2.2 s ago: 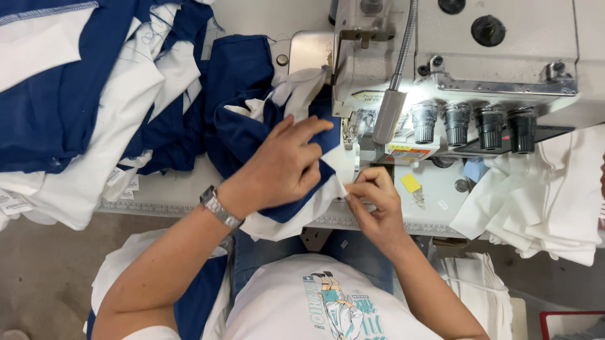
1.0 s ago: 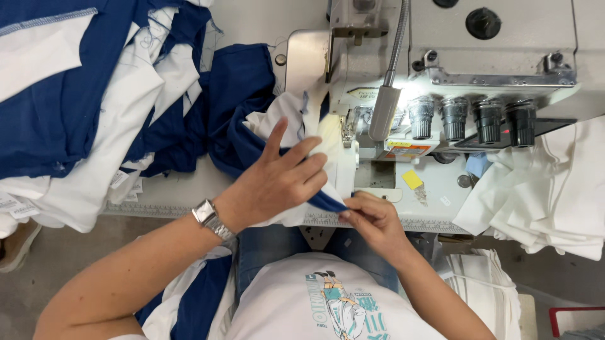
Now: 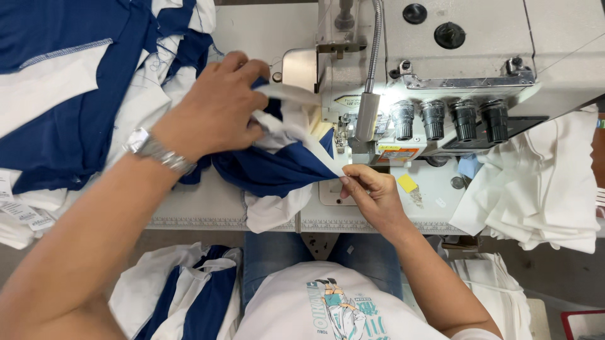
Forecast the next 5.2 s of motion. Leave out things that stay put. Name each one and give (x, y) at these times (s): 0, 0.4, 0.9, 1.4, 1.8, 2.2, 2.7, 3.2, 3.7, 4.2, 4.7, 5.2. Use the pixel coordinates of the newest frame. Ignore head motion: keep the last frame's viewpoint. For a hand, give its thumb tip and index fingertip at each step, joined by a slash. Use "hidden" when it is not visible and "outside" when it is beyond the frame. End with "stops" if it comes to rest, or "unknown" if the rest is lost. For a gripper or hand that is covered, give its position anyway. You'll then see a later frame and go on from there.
navy and white shirt: (274, 156) (264, 161) (263, 168) (252, 162) (245, 158) (242, 162) (277, 143) (273, 131) (271, 147) (272, 146) stops
left hand: (262, 135)/(257, 117) (194, 163)/(210, 151) (218, 310)/(224, 313) (193, 234)/(181, 244) (190, 238)/(174, 251) (202, 263)/(190, 284) (269, 195)/(228, 209) (296, 195)/(269, 218) (332, 201)/(314, 200) (329, 179)/(336, 179) (328, 186)/(338, 182) (334, 182)/(345, 171)
right hand: (345, 185)/(342, 184) (346, 197)/(348, 168) (299, 221)/(288, 211) (308, 206)/(300, 200) (320, 191)/(314, 184) (320, 188)/(310, 176) (342, 210)/(331, 207) (340, 216)/(332, 212) (345, 232)/(337, 229) (350, 228)/(342, 224) (354, 228)/(348, 226) (357, 220)/(351, 220)

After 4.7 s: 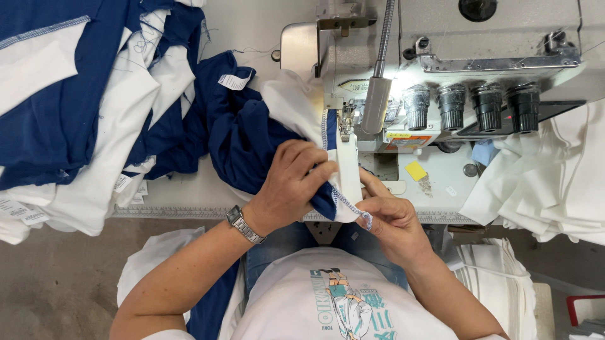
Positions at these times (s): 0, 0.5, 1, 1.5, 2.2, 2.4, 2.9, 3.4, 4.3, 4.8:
navy and white shirt: (269, 132) (271, 130) (269, 132) (269, 140) (263, 130) (260, 119) (257, 113) (252, 135) (151, 190) (64, 291)
left hand: (329, 177)/(340, 172) (335, 172)/(347, 161) (332, 179)/(345, 166) (341, 227)/(327, 246) (314, 147)/(325, 133) (316, 139)/(327, 129) (306, 133)/(316, 128) (296, 179)/(311, 166) (85, 172)/(80, 175) outside
right hand: (357, 222)/(350, 219) (360, 213)/(353, 212) (350, 215)/(338, 209) (358, 220)/(340, 212) (344, 198)/(336, 194) (341, 188)/(337, 183) (340, 185)/(334, 173) (333, 193)/(330, 160) (312, 232)/(313, 219) (190, 265)/(230, 252)

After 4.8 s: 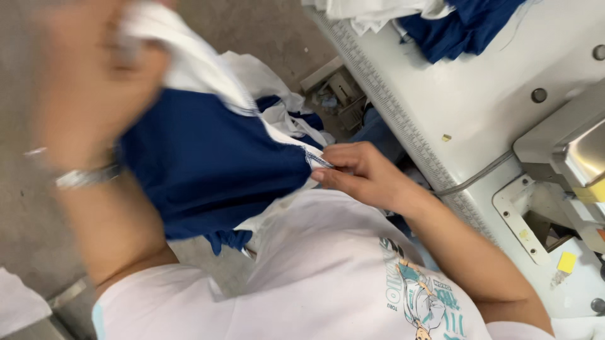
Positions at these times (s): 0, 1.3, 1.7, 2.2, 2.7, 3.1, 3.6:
navy and white shirt: (217, 146) (337, 273) stops
navy and white shirt: hidden outside (484, 34) (433, 14) (444, 57) (416, 71) (468, 78)
left hand: (147, 55)/(164, 20) (448, 189)/(418, 189) (534, 189)/(521, 168) outside (424, 77)/(429, 84) outside (542, 0)/outside
right hand: (312, 179)/(348, 186) (466, 135)/(462, 97) (517, 173)/(493, 207) (566, 182)/(550, 182) (516, 143)/(522, 112) (504, 186)/(500, 168) (486, 199)/(472, 177)

